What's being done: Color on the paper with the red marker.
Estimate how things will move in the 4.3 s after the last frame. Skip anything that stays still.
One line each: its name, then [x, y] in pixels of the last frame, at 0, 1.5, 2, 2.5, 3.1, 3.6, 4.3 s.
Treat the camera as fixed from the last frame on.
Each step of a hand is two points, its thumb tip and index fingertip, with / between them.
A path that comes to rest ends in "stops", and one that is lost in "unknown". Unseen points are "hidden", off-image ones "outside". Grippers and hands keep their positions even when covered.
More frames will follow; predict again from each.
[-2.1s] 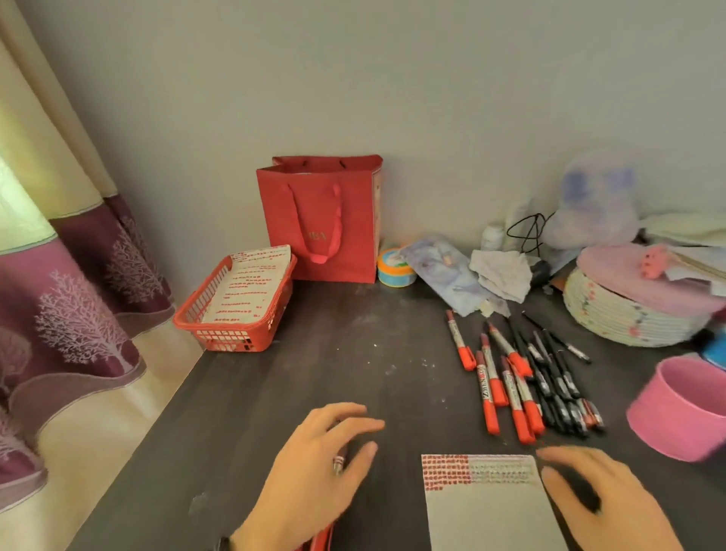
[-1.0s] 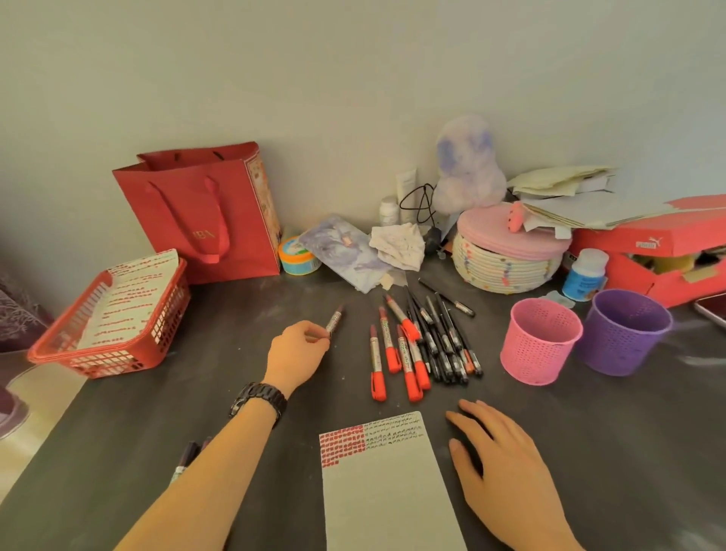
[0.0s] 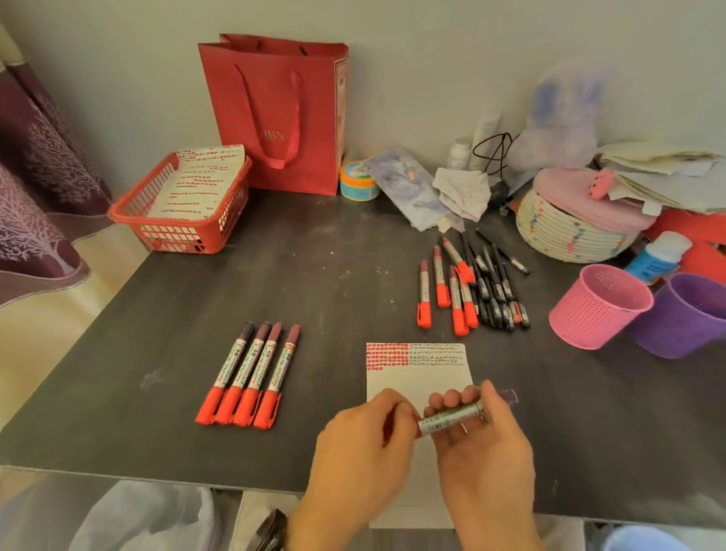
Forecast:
red marker: [448, 419] [429, 336] [427, 344] [425, 344] [426, 344] [425, 346] [451, 344]
left hand: [408, 408]/[412, 423] [381, 372]/[371, 342] [382, 373]/[369, 343] [383, 375]/[369, 343] [384, 374]/[368, 342] [385, 376]/[369, 346] [374, 365]/[374, 346]
right hand: [480, 381]/[462, 397] [411, 328]/[423, 350] [412, 341]/[421, 359] [410, 340]/[417, 359] [412, 340]/[418, 357] [409, 342]/[415, 359] [471, 340]/[435, 334]

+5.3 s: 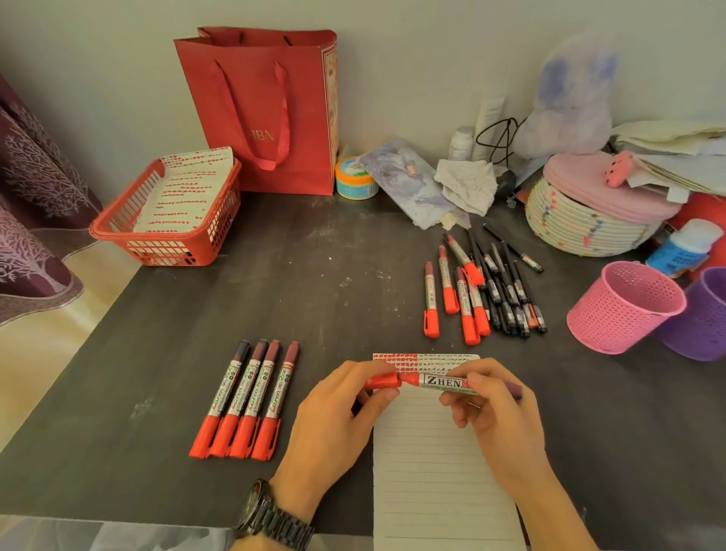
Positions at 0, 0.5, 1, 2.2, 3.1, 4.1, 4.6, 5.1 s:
red marker: [451, 384] [427, 390] [383, 424] [401, 461] [304, 386] [294, 392] stops
left hand: [396, 392]/[397, 364] [391, 391]/[399, 366] [315, 296]/[323, 340] [354, 414]/[373, 434] [266, 423]/[257, 377] [272, 429]/[271, 395] [275, 433]/[268, 390] [437, 331]/[445, 301]
right hand: [466, 376]/[446, 377] [439, 386]/[424, 371] [396, 431]/[378, 412] [421, 465]/[407, 451] [305, 352]/[316, 329] [333, 345]/[342, 326] [501, 403]/[506, 377] [495, 392]/[495, 354]

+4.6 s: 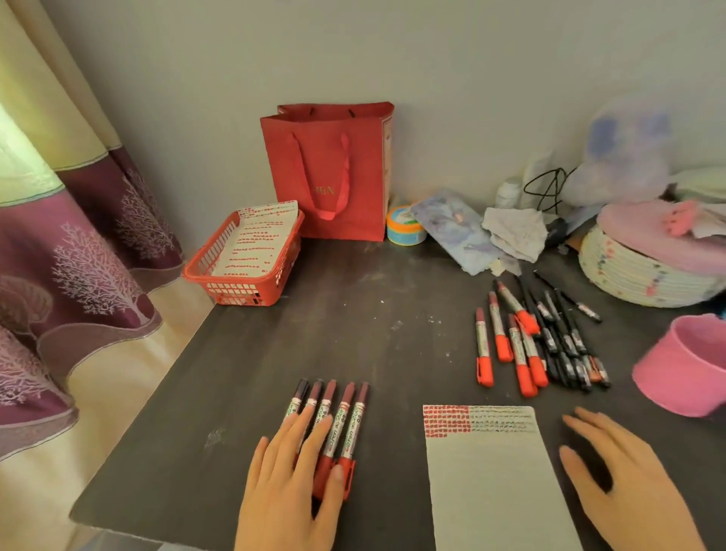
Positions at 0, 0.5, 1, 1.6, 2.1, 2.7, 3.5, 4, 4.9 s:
red marker: [482, 345] [486, 342] [466, 328] [490, 398] [531, 513] outside [592, 437] [524, 394] [522, 420]
left hand: [340, 470]/[331, 426] [497, 379]/[504, 349] [475, 347]/[472, 340] [439, 403]/[482, 413] [488, 491]/[493, 538] [515, 531]/outside [420, 432]/[425, 475] [463, 455]/[432, 393] [458, 452]/[430, 396]
right hand: [568, 463]/[573, 434] [561, 449]/[560, 408] [561, 442]/[559, 400] [592, 443]/[573, 422] [579, 495]/[545, 500] [595, 502]/outside [635, 400]/[593, 424] [484, 380]/[486, 393] [477, 401]/[490, 420]

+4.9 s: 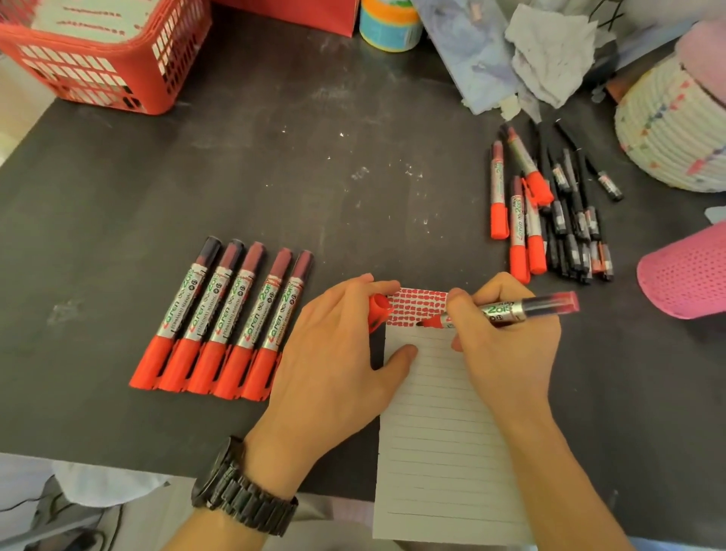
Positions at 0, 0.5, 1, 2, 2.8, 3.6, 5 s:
red marker: [499, 312] [496, 312] [499, 311] [614, 401] [569, 414] [537, 414] [543, 447]
left hand: [418, 350]/[393, 279] [420, 352]/[396, 281] [422, 351]/[398, 282] [405, 343]/[386, 353] [450, 389]/[456, 346] [468, 408]/[466, 367] [484, 435]/[500, 381]
right hand: [454, 290]/[468, 316] [452, 291]/[464, 319] [454, 289]/[465, 314] [635, 395]/[570, 367] [614, 382]/[566, 416] [599, 402]/[547, 419] [558, 490]/[531, 439]

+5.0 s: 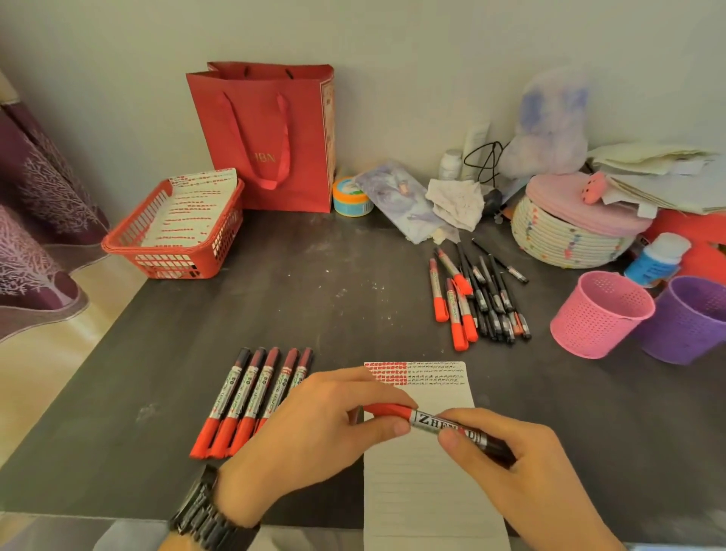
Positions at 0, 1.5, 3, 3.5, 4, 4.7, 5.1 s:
red marker: [440, 425] [364, 432] [207, 394] stops
red marker: [437, 290] [437, 290] [437, 290] [437, 290] [437, 290] [390, 287] [366, 310]
left hand: [408, 425]/[420, 397] [326, 334]/[318, 382] [199, 396]/[194, 400] [199, 390]/[194, 398] [408, 322]/[408, 302] [397, 306]/[388, 309] [358, 320]/[350, 314]
right hand: [444, 441]/[428, 417] [371, 448]/[365, 434] [302, 309]/[308, 283] [306, 309]/[307, 291] [493, 410]/[494, 377] [498, 398]/[501, 365] [498, 401]/[501, 366]

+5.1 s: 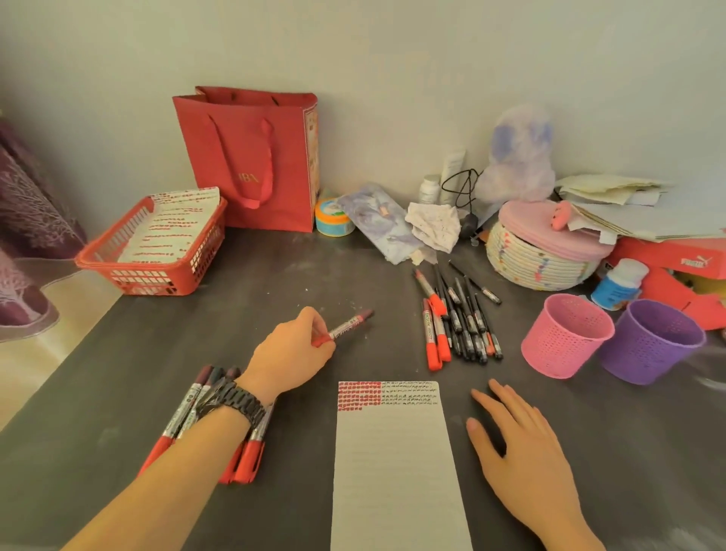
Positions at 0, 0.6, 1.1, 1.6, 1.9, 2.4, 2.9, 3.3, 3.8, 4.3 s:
red marker: [341, 329] [405, 436] [427, 496] [515, 425] [463, 393] [418, 367] [413, 387] stops
left hand: [333, 340]/[325, 333] [352, 433]/[382, 445] [384, 466]/[356, 534] [270, 414]/[270, 489] [342, 412]/[331, 421] [363, 424]/[341, 381] stops
right hand: [469, 420]/[473, 385] [461, 423]/[439, 408] [461, 430]/[452, 484] [549, 350]/[549, 411] [505, 361]/[443, 380] [383, 353]/[388, 367] [387, 376]/[392, 391] stops

